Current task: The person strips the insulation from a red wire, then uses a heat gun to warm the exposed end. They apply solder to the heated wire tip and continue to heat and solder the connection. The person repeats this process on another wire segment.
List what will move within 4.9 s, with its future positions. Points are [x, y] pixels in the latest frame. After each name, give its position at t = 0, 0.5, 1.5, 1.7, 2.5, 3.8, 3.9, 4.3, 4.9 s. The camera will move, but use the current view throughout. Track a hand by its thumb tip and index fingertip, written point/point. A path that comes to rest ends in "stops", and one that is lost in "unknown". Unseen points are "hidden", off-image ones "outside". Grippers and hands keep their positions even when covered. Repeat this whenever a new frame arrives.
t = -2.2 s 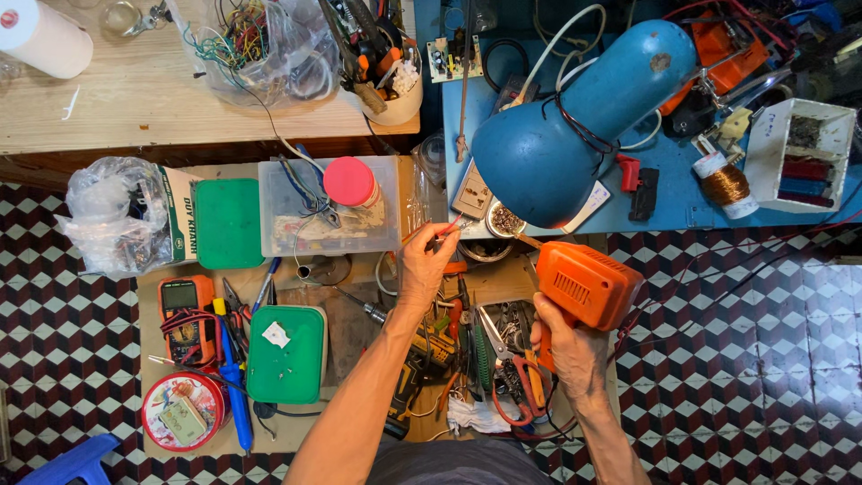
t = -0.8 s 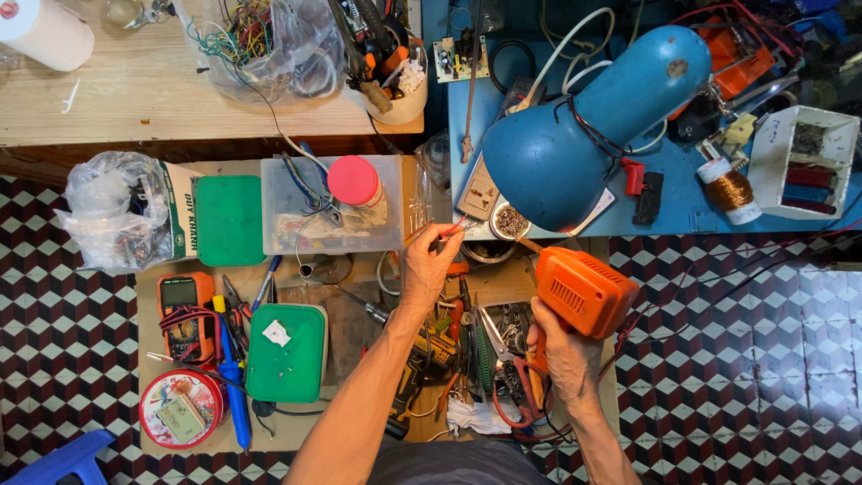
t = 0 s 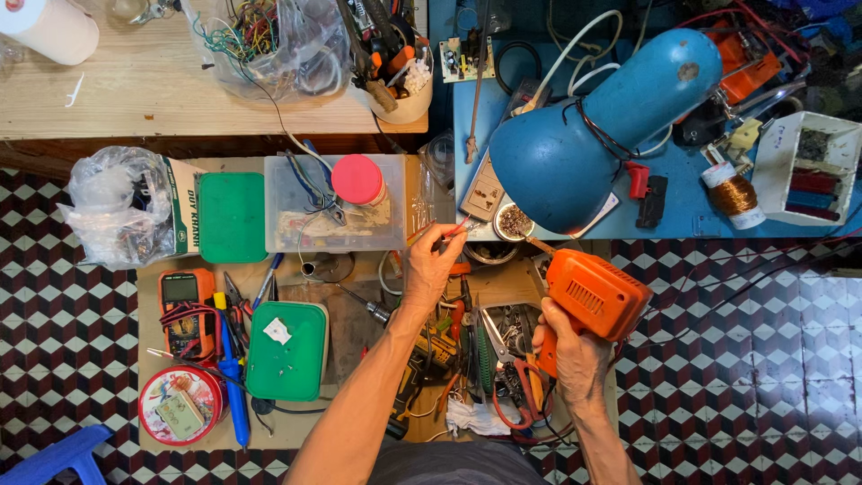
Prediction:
right hand: [548, 304]/[545, 306] [546, 305]/[543, 304] [543, 305]/[544, 302] [547, 308]/[549, 303] [547, 307]/[550, 302] [544, 300]/[546, 294] [545, 301]/[546, 296] [548, 300]/[546, 298] [554, 300]/[553, 289]

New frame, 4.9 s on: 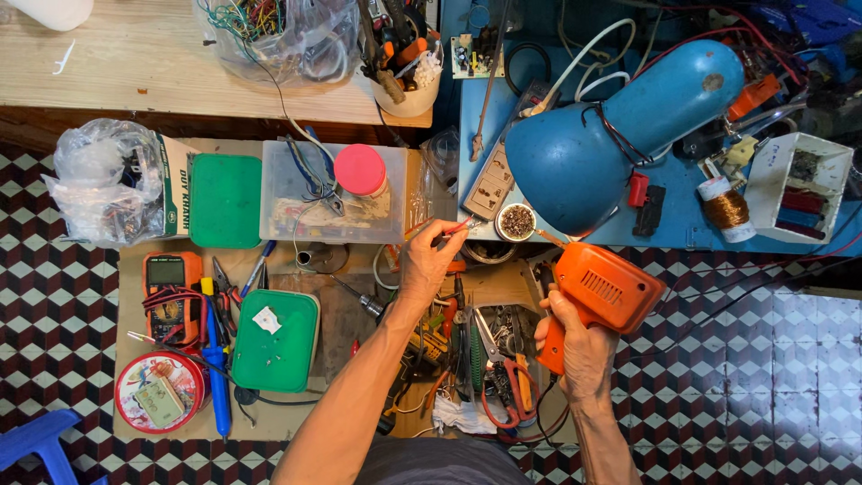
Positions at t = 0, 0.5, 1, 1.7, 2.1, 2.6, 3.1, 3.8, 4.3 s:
right hand: [555, 298]/[553, 287] [554, 296]/[552, 289] [553, 293]/[549, 285] [552, 295]/[549, 286] [558, 295]/[555, 287] [554, 297]/[552, 288] [548, 302]/[544, 297] [560, 300]/[555, 289] [561, 310]/[552, 307]

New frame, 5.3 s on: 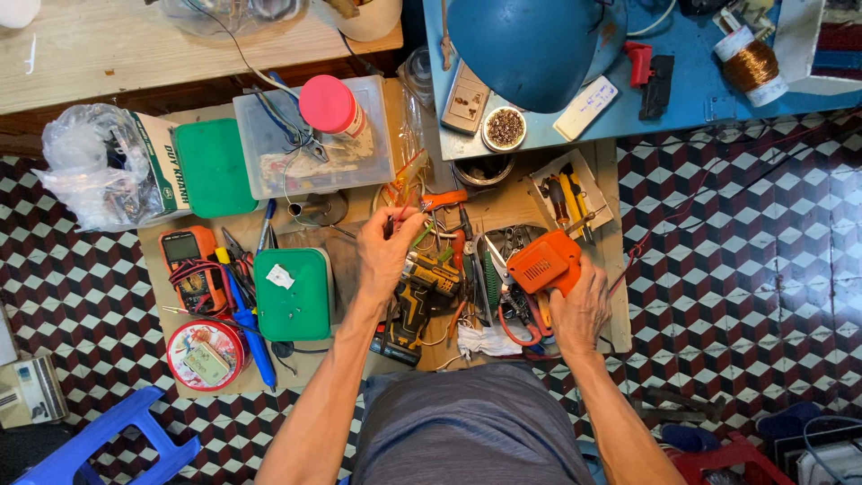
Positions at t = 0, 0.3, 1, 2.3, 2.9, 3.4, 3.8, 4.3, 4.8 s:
orange soldering gun: [545, 264] [536, 261] [512, 248] stops
short red and black wire: [400, 220] [402, 216] [425, 158] [449, 146] [445, 142] [445, 149] stops
small metal blade: hidden hidden [519, 212] [473, 155] [468, 157] [463, 156] [461, 157] stops
left hand: [420, 217]/[416, 213] [419, 218]/[417, 201] [436, 164]/[437, 153] [445, 151]/[455, 140] [450, 153]/[457, 140] [448, 154]/[454, 143] stops
right hand: [560, 292]/[583, 258] [545, 287]/[571, 253] [513, 234]/[512, 240] [490, 169]/[489, 158] [484, 173]/[485, 168] [475, 169]/[475, 159] [473, 169]/[473, 162] [475, 168]/[475, 160] [477, 175]/[474, 167]

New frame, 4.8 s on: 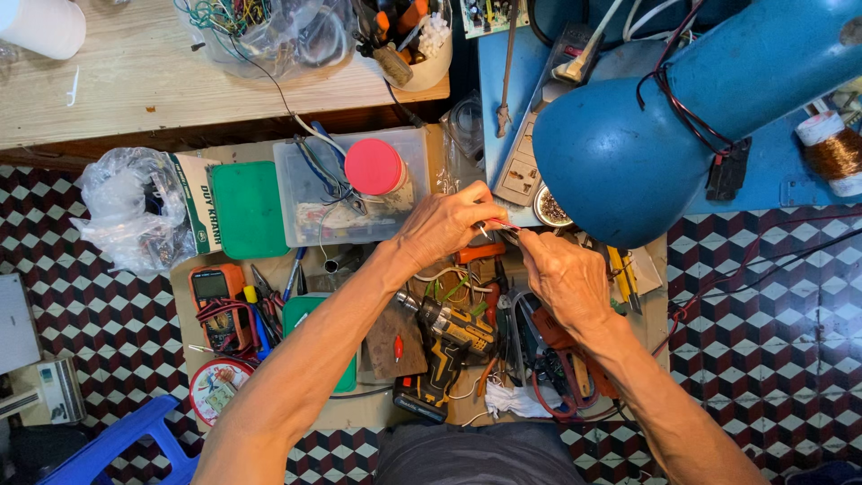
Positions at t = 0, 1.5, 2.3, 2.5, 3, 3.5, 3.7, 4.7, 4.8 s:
left hand: [495, 225]/[504, 216] [480, 223]/[503, 219] [480, 223]/[503, 219] [480, 222]/[503, 220] [486, 223]/[504, 217] [484, 229]/[504, 220] stops

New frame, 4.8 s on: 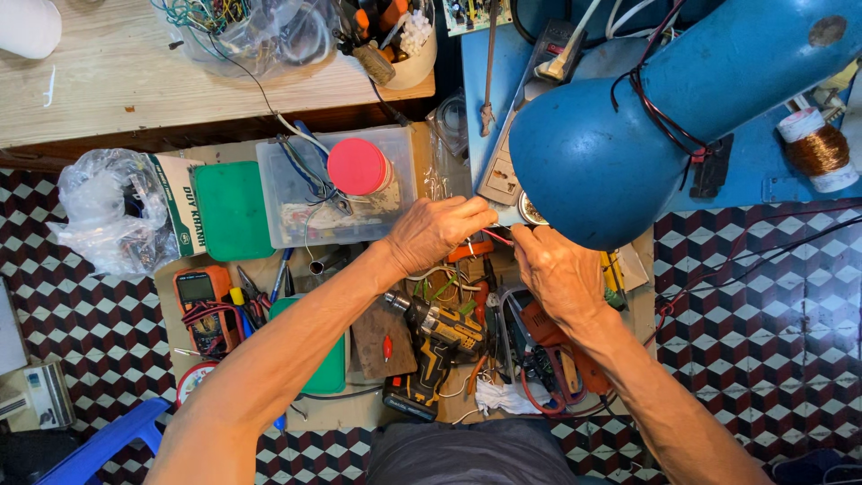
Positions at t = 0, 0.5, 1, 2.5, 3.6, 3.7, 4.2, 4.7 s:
short red and black wire: [493, 236] [493, 235] [493, 237] [476, 212] [474, 207] [468, 209] [493, 230] [495, 228]
left hand: [469, 227]/[492, 216] [471, 227]/[491, 217] [471, 229]/[492, 219] [498, 204]/[483, 196] [498, 205]/[480, 193] [490, 210]/[464, 188] [485, 225]/[495, 204] [487, 226]/[498, 208]

